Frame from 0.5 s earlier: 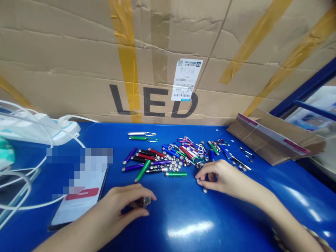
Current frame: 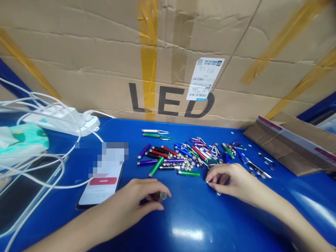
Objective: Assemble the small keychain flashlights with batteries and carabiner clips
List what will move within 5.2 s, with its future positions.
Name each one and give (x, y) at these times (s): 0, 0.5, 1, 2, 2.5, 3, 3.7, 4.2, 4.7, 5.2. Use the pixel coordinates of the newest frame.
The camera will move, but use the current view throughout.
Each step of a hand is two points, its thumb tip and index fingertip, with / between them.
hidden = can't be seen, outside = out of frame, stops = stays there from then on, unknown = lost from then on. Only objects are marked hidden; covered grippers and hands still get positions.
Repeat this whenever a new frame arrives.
black flashlight barrel: (160, 197) (159, 198) (159, 198) (158, 190) (151, 191) (158, 196) (158, 193) (158, 193) (162, 199) (165, 213)
silver button battery: (207, 182) (204, 180) (206, 184) (173, 181) hidden hidden hidden hidden hidden hidden
silver button battery: (218, 193) (218, 193) (218, 193) hidden hidden hidden (219, 192) (204, 182) (205, 184) (202, 183)
left hand: (163, 204)/(170, 200) (164, 207)/(172, 202) (163, 207)/(173, 201) (162, 196)/(169, 193) (162, 193)/(165, 196) (162, 198)/(170, 204) (163, 194)/(167, 198) (162, 195)/(168, 198) (165, 203)/(172, 205) (167, 220)/(174, 222)
right hand: (209, 182)/(207, 185) (204, 181)/(203, 182) (206, 185)/(207, 185) (181, 184)/(168, 177) (173, 201)/(155, 194) (176, 205)/(157, 186) (229, 198)/(211, 192) (212, 183)/(202, 185) (209, 187)/(200, 182) (205, 182)/(201, 186)

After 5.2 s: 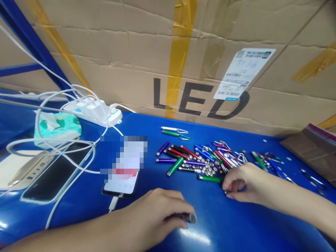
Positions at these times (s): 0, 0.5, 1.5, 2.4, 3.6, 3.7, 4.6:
black flashlight barrel: (187, 218) (183, 203) (182, 200) hidden (181, 200) (181, 200) (181, 205)
silver button battery: (226, 193) (222, 192) (206, 184) hidden hidden hidden hidden
left hand: (190, 226)/(197, 230) (186, 208)/(190, 214) (186, 207)/(191, 210) (187, 212)/(190, 222) (185, 208)/(185, 211) (184, 208)/(187, 212) (187, 212)/(194, 221)
right hand: (230, 192)/(225, 195) (229, 197)/(222, 193) (208, 187)/(206, 186) (198, 224)/(181, 205) (222, 174)/(216, 174) (221, 173)/(216, 174) (223, 176)/(215, 172)

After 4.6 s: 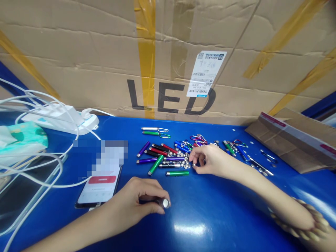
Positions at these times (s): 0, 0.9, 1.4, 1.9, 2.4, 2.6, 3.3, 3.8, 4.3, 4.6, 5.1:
black flashlight barrel: (160, 202) (149, 198) (161, 199) (160, 198) (159, 198) (160, 198) (160, 198) (160, 198) (157, 195) (157, 192) (163, 193)
flashlight end cap with black carabiner: hidden hidden hidden (191, 155) (190, 155) (189, 155) (189, 153) (172, 192) (170, 190) (170, 189) (169, 192)
left hand: (165, 207)/(171, 214) (168, 202)/(171, 211) (165, 208)/(169, 211) (165, 208)/(169, 210) (166, 206)/(169, 208) (166, 208)/(170, 208) (165, 207)/(170, 207) (169, 207)/(172, 208) (164, 197)/(173, 204) (163, 194)/(173, 204) (153, 197)/(169, 193)
right hand: (199, 167)/(192, 164) (179, 208)/(160, 203) (183, 191)/(170, 179) (192, 156)/(185, 154) (193, 158)/(186, 155) (191, 156)/(185, 155) (192, 154)/(186, 154) (174, 191)/(171, 191) (173, 188)/(169, 187) (173, 190)/(167, 190) (168, 194)/(174, 195)

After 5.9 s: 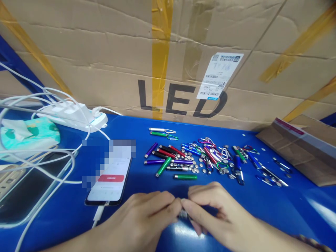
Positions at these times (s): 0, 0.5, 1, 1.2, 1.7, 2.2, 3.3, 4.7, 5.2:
black flashlight barrel: (179, 214) (171, 203) (173, 219) (167, 211) (176, 215) (174, 208) (178, 208) (170, 195) (179, 206)
flashlight end cap with black carabiner: (185, 215) (187, 201) (190, 219) (185, 212) (186, 214) (181, 208) (182, 208) (180, 195) (182, 207)
left hand: (173, 216)/(183, 218) (172, 203)/(187, 216) (185, 223)/(196, 234) (179, 212)/(194, 221) (176, 216)/(182, 225) (167, 205)/(184, 212) (167, 207)/(184, 203) (173, 197)/(192, 189) (173, 209)/(191, 201)
right hand: (181, 202)/(194, 237) (183, 208)/(194, 229) (202, 220)/(189, 221) (202, 211)/(191, 224) (192, 212)/(199, 230) (177, 211)/(186, 222) (182, 203)/(183, 219) (180, 186)/(189, 223) (184, 208)/(180, 220)

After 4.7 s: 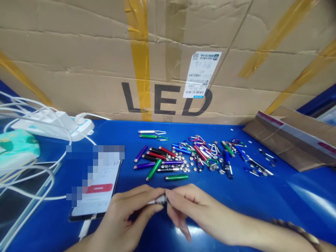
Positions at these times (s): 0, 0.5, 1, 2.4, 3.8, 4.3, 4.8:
black flashlight barrel: (156, 201) (165, 212) (162, 212) hidden (151, 198) (147, 189) (151, 197)
flashlight end cap with black carabiner: (166, 200) (171, 211) (165, 211) (168, 214) (169, 194) (165, 191) (170, 192)
left hand: (159, 202)/(177, 193) (158, 217)/(177, 205) (146, 213)/(172, 203) (145, 218)/(168, 210) (158, 200)/(165, 179) (156, 187)/(162, 182) (153, 196)/(163, 198)
right hand: (165, 191)/(175, 228) (173, 211)/(169, 225) (161, 201)/(180, 228) (159, 219)/(172, 231) (171, 184)/(178, 208) (170, 194)/(160, 189) (169, 196)/(165, 196)

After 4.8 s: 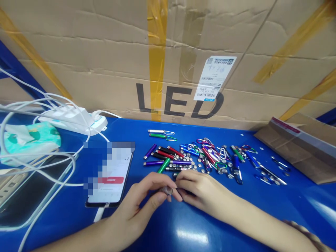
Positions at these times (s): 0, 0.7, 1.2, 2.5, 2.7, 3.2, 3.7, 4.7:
black flashlight barrel: (164, 190) (165, 184) (163, 186) (162, 186) (162, 188) (165, 194) (168, 198) (175, 205)
flashlight end cap with black carabiner: (178, 190) (179, 175) (174, 182) (176, 179) (175, 182) (180, 191) (178, 197) (178, 205)
left hand: (166, 189)/(175, 191) (167, 184)/(176, 178) (168, 187)/(173, 175) (169, 185)/(179, 186) (169, 188)/(176, 202) (174, 195)/(184, 191) (172, 200)/(186, 190) (166, 203)/(180, 201)
right hand: (178, 193)/(173, 193) (181, 183)/(177, 176) (175, 183)/(173, 178) (175, 181)/(170, 174) (176, 183)/(169, 179) (181, 189)/(180, 193) (180, 197)/(177, 203) (179, 201)/(181, 221)

